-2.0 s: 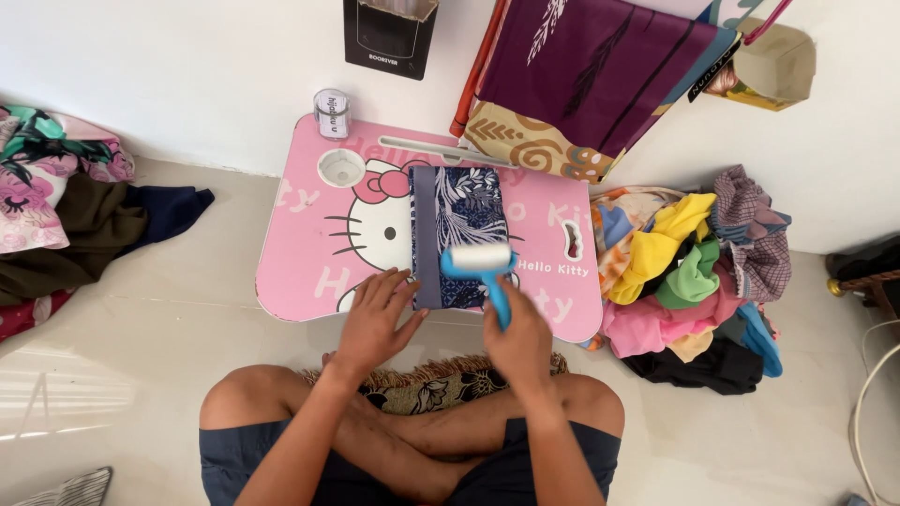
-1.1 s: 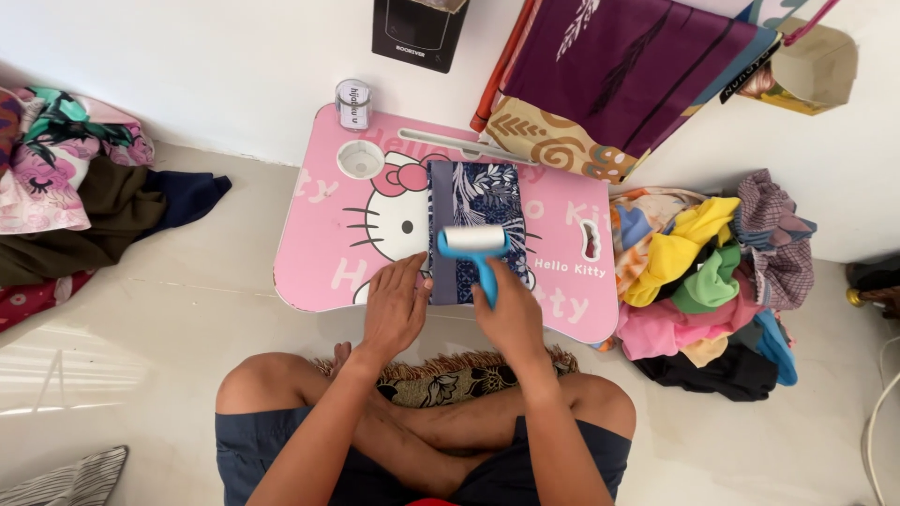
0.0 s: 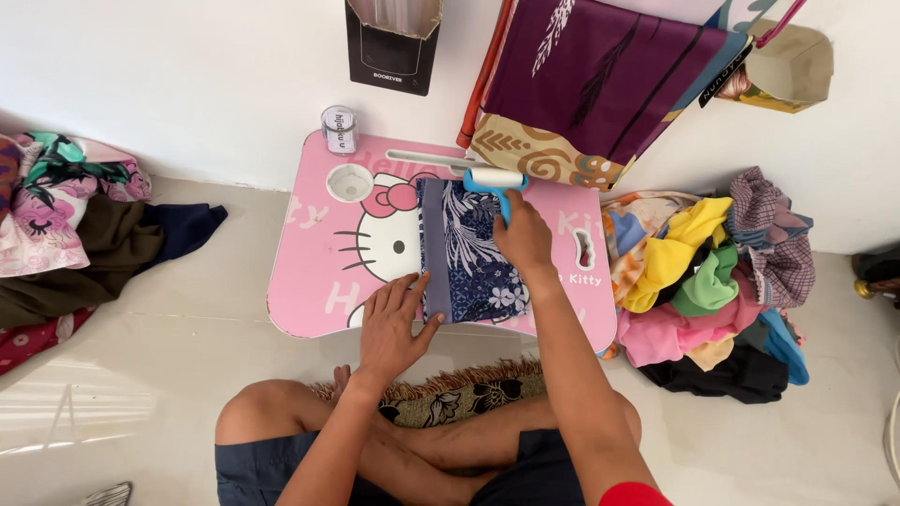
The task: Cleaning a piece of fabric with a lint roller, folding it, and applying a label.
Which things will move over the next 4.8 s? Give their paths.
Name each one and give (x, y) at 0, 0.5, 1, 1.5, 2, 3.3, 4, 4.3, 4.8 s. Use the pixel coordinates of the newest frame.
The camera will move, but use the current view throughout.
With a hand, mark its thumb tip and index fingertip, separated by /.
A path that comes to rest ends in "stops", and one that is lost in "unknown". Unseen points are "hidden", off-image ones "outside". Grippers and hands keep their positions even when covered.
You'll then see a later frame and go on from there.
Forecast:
blue lint roller: (499, 193) (527, 328) (475, 227) (479, 259) (450, 247) (502, 229) (524, 331) (575, 343) (873, 97)
left hand: (442, 314)/(428, 274) (441, 314)/(419, 271) (445, 317)/(431, 275) (439, 307)/(418, 270) (422, 302)/(411, 269) (446, 316)/(416, 272) (444, 312)/(423, 269) (447, 319)/(418, 274) (438, 316)/(410, 270)
right hand: (500, 219)/(507, 196) (530, 364)/(541, 334) (474, 257)/(485, 229) (482, 287)/(494, 262) (453, 275)/(459, 247) (502, 257)/(509, 230) (522, 371)/(535, 337) (591, 375)/(587, 345) (828, 137)/(884, 108)

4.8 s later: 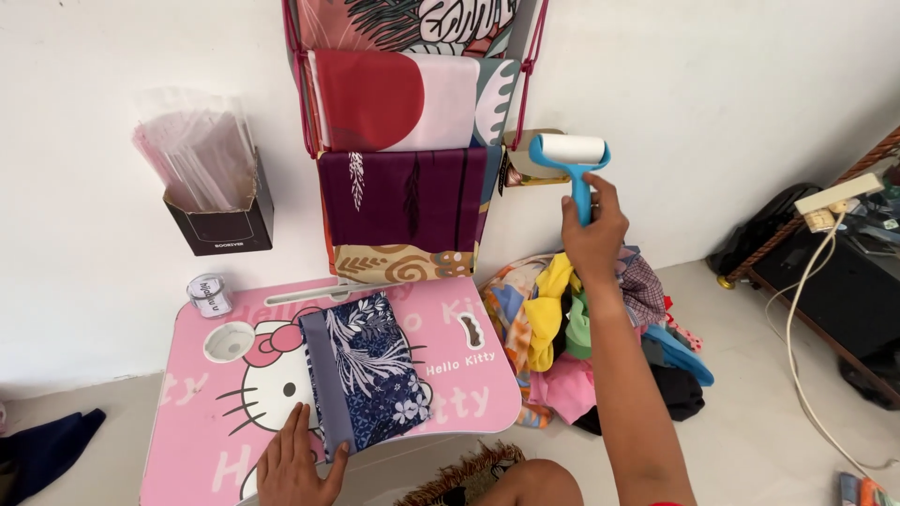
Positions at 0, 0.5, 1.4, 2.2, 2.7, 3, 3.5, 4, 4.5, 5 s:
blue lint roller: (575, 170) (549, 180) (550, 178) (550, 178) (550, 178) (550, 178) (550, 178) (550, 178) (547, 177) (548, 255)
navy floral fabric: (363, 372) (363, 372) (372, 397) (351, 423) (355, 382) stops
left hand: (343, 447)/(302, 410) (346, 449)/(295, 408) (358, 489)/(356, 438) (288, 413)/(289, 428) (275, 393)/(244, 372) (314, 414)/(297, 387) (322, 417)/(294, 387) (327, 427)/(292, 393) (322, 429)/(289, 402) (321, 422)/(289, 398)
right hand: (567, 201)/(585, 175) (546, 205)/(557, 182) (425, 450)/(398, 428) (439, 418)/(439, 408) (427, 325)/(437, 315) (380, 393)/(388, 362) (400, 387)/(409, 348) (491, 383)/(484, 371) (540, 208)/(566, 187) (535, 289)/(559, 262)

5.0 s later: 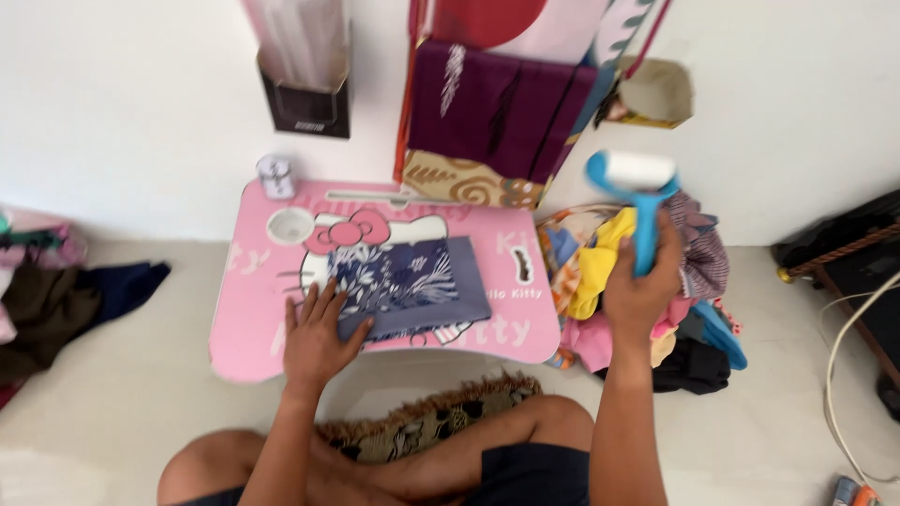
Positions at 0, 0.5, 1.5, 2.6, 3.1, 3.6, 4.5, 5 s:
blue lint roller: (645, 202) (449, 300) (366, 256) (381, 291) (488, 281) (373, 291) (469, 298) (480, 249)
left hand: (371, 322)/(343, 294) (371, 323)/(342, 295) (332, 302)/(326, 286) (295, 300)/(295, 284) (304, 300)/(296, 286) (308, 302)/(298, 287) (362, 324)/(342, 300) (362, 321)/(337, 297)
right hand: (625, 235)/(663, 211) (458, 323)/(462, 296) (393, 261)/(375, 245) (406, 298)/(388, 283) (515, 294)/(502, 275) (399, 299)/(381, 282) (476, 323)/(477, 297) (498, 270)/(491, 244)

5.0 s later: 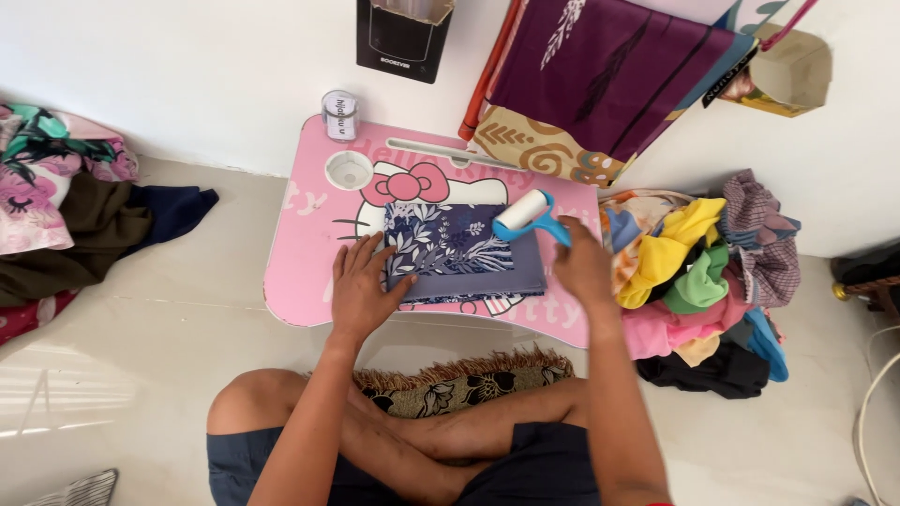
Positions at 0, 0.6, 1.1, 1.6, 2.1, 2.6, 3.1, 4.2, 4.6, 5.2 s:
blue lint roller: (541, 222) (420, 211) (537, 223) (434, 236) (530, 256) (559, 301) (756, 201) (793, 117) stops
navy floral fabric: (464, 252) (464, 252) (464, 252) (464, 252) (464, 252) (464, 252) (464, 252) (460, 253) (452, 277) (469, 300)
left hand: (416, 279)/(393, 250) (384, 254)/(373, 239) (383, 254)/(371, 239) (368, 249)/(368, 236) (392, 268)/(380, 239) (396, 270)/(389, 249) (396, 272)/(389, 252) (398, 304)/(408, 278) (422, 362)/(429, 346) (461, 347)/(461, 301)
right hand: (561, 248)/(558, 219) (448, 225)/(432, 205) (564, 242)/(551, 221) (462, 249)/(446, 232) (556, 272)/(545, 251) (554, 337)/(563, 312) (732, 238)/(753, 224) (570, 260)/(610, 236) (440, 345)/(426, 307) (510, 369)/(465, 349)

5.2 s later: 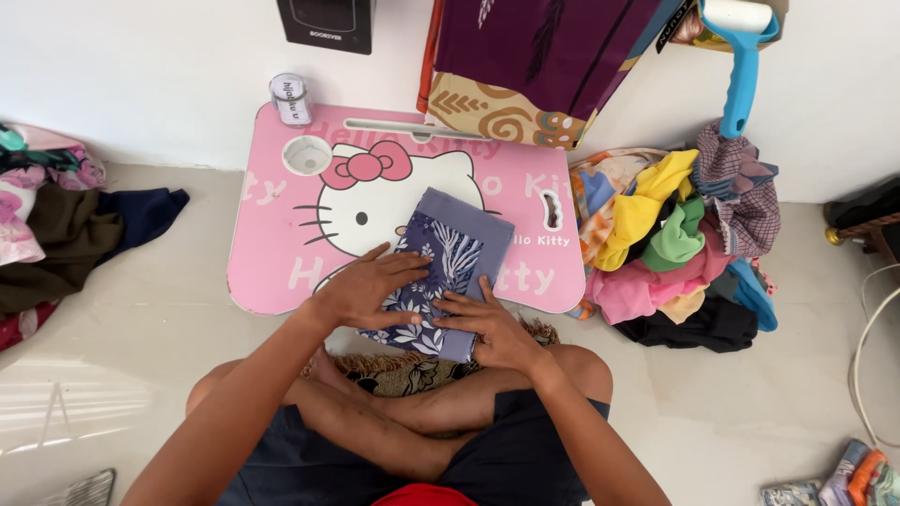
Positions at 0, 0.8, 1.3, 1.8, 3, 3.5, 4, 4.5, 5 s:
navy floral fabric: (439, 274) (464, 244) (453, 244) (442, 246) (450, 237) (442, 228) stops
left hand: (424, 321)/(425, 275) (418, 240)/(409, 212) (411, 248)/(389, 224) (410, 252)/(402, 227) (426, 208)/(410, 189) (407, 260)/(411, 235) (433, 275)/(434, 265) (433, 291)/(437, 271) (431, 292)/(434, 273)
right hand: (481, 338)/(433, 322) (494, 248)/(502, 245) (489, 258)/(513, 238) (464, 242)/(477, 213) (488, 211)/(498, 189) (468, 265)/(463, 239) (449, 253)/(446, 245) (450, 257)/(446, 254) (444, 259)/(441, 250)

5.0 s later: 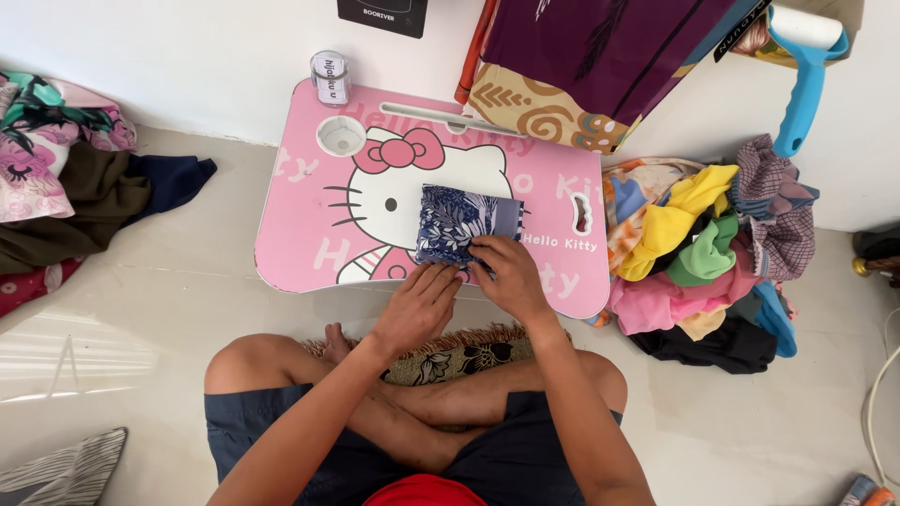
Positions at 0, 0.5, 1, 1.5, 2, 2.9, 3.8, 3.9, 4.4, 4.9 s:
blue lint roller: (810, 60) (810, 60) (810, 60) (810, 60) outside (535, 249) (534, 253) (546, 256) (477, 208) (526, 225)
left hand: (455, 293)/(460, 275) (467, 277)/(464, 239) (433, 292)/(438, 258) (421, 301)/(428, 266) (423, 302)/(431, 266) (414, 286)/(422, 257) (425, 292)/(424, 256) (441, 304)/(451, 271) (446, 308)/(463, 269) (446, 303)/(461, 268)
right hand: (471, 260)/(469, 251) (469, 276)/(467, 260) (503, 298)/(507, 270) (783, 139)/(852, 122) (876, 99)/outside (561, 263)/(554, 247) (559, 270)/(553, 250) (569, 273)/(563, 254) (495, 221)/(491, 205) (548, 241)/(543, 223)

